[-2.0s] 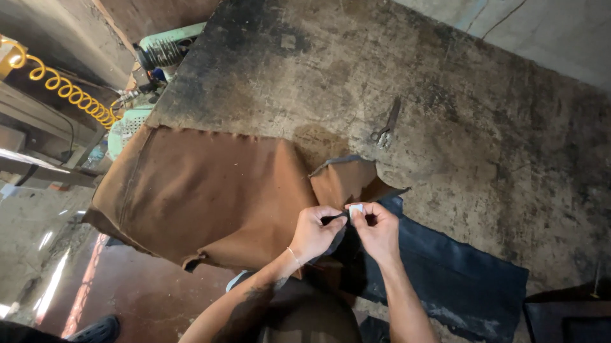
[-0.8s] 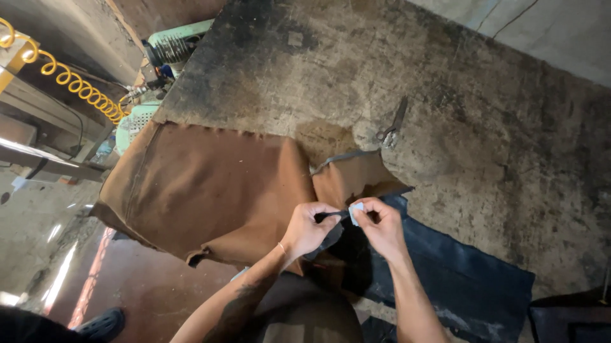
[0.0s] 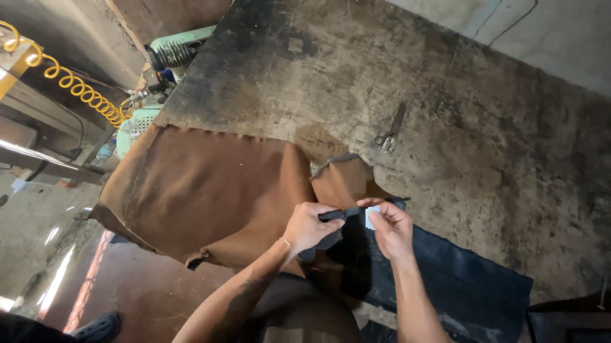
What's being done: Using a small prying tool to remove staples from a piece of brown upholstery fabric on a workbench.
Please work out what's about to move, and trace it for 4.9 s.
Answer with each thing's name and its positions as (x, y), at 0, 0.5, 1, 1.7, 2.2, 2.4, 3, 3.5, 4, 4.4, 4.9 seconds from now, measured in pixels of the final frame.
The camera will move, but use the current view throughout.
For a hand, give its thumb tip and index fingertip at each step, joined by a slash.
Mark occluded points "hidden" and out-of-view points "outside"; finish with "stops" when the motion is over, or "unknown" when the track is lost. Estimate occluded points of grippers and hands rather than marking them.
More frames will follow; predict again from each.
small silver blade tool: (371, 216) (356, 220) (372, 211) (350, 213) (350, 214) (350, 214) (347, 216) (357, 219) (363, 218) (351, 214) (351, 215)
left hand: (343, 223)/(341, 212) (350, 220)/(352, 214) (339, 210)/(332, 208) (341, 220)/(344, 217) (338, 216)/(342, 215) (338, 217)/(342, 215) (332, 218)/(336, 216) (334, 226)/(331, 220) (340, 218)/(339, 215) (344, 219)/(346, 214) (339, 221)/(340, 217)
right hand: (369, 214)/(377, 224) (351, 224)/(356, 223) (369, 211)/(370, 218) (343, 214)/(344, 221) (347, 215)/(348, 223) (347, 216)/(348, 224) (345, 218)/(350, 226) (356, 219)/(360, 228) (358, 216)/(362, 225) (348, 213)/(349, 222) (347, 215)/(348, 223)

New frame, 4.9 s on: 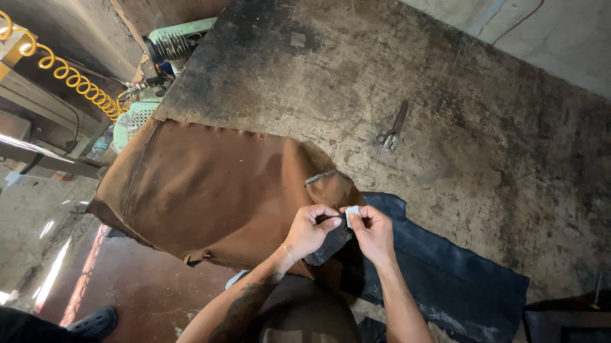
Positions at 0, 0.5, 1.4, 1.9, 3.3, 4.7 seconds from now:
brown upholstery fabric: (243, 194) (244, 196) (245, 197) (243, 199) (258, 211) (237, 199)
small silver blade tool: (352, 213) (347, 216) (361, 215) (356, 225) (402, 234) (349, 211)
left hand: (340, 219)/(340, 215) (328, 223)/(330, 218) (327, 215)/(318, 212) (325, 221)/(334, 213) (317, 111)/(316, 122) (334, 219)/(336, 222)
right hand: (348, 213)/(349, 222) (345, 217)/(346, 223) (353, 214)/(358, 226) (354, 223)/(357, 234) (406, 232)/(403, 230) (343, 212)/(344, 219)

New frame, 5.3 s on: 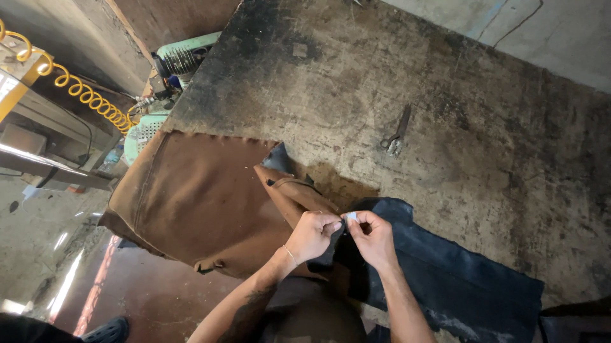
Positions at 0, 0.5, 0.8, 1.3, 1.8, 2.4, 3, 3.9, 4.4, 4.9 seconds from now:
small silver blade tool: (350, 217) (358, 216) (352, 218) (367, 221) (377, 216) (361, 215) (358, 209) (355, 218) (353, 220) (354, 224)
left hand: (336, 225)/(339, 230) (331, 219)/(334, 227) (331, 221)/(336, 226) (320, 211)/(323, 211) (353, 220)/(343, 209) (349, 221)/(353, 217) (344, 217)/(349, 214) (341, 224)/(349, 223) (338, 224)/(347, 222) (334, 226)/(341, 225)
right hand: (347, 220)/(348, 226) (355, 219)/(354, 224) (350, 220)/(354, 226) (363, 223)/(367, 231) (376, 215)/(375, 218) (355, 214)/(359, 226) (350, 209)/(351, 215) (356, 220)/(359, 226) (354, 222)/(358, 228) (350, 225)/(354, 231)

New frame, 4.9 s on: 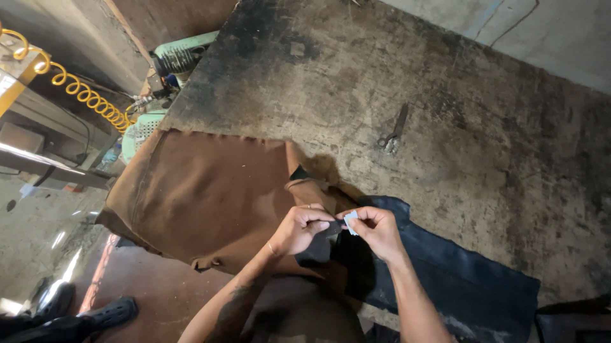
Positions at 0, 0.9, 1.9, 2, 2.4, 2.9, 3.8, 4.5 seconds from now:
small silver blade tool: (351, 222) (360, 222) (386, 215) (388, 220) (377, 223) (371, 213) (360, 217) (371, 218)
left hand: (331, 223)/(338, 223) (326, 219)/(329, 220) (366, 226)/(362, 210) (359, 217)/(361, 215) (355, 219)/(357, 212) (354, 218)/(357, 217) (348, 213)/(351, 212) (342, 211)/(343, 206)
right hand: (348, 223)/(351, 229) (356, 221)/(360, 229) (390, 214)/(385, 210) (392, 218)/(386, 215) (375, 222)/(376, 225) (365, 210)/(367, 217) (357, 219)/(363, 228) (365, 218)/(367, 227)

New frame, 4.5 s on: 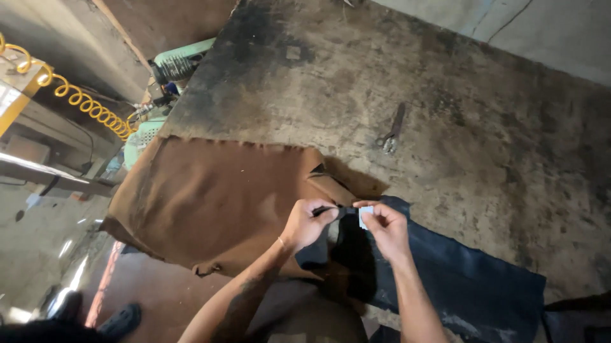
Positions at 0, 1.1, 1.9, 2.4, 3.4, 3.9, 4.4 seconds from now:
brown upholstery fabric: (243, 207) (244, 211) (226, 203) stops
small silver blade tool: (366, 216) (369, 214) (331, 220) (324, 211) (320, 215) (316, 215) (314, 219)
left hand: (336, 211)/(338, 206) (290, 153)/(282, 149) (311, 220)/(313, 220) (309, 221)/(311, 224) (312, 225)/(314, 227) (303, 223)/(306, 227) (299, 225)/(301, 227)
right hand: (360, 217)/(362, 226) (368, 212)/(366, 210) (329, 218)/(329, 220) (318, 210)/(318, 216) (316, 214)/(316, 220) (315, 216)/(317, 224) (314, 218)/(317, 227)

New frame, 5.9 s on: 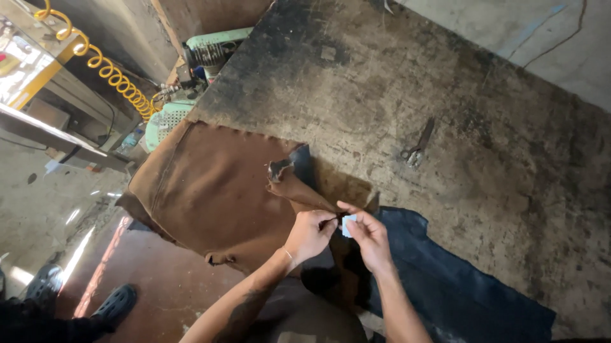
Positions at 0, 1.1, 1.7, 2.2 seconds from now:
left hand: (335, 223)/(338, 220) (314, 226)/(317, 224) (333, 224)/(334, 226) (328, 226)/(317, 234)

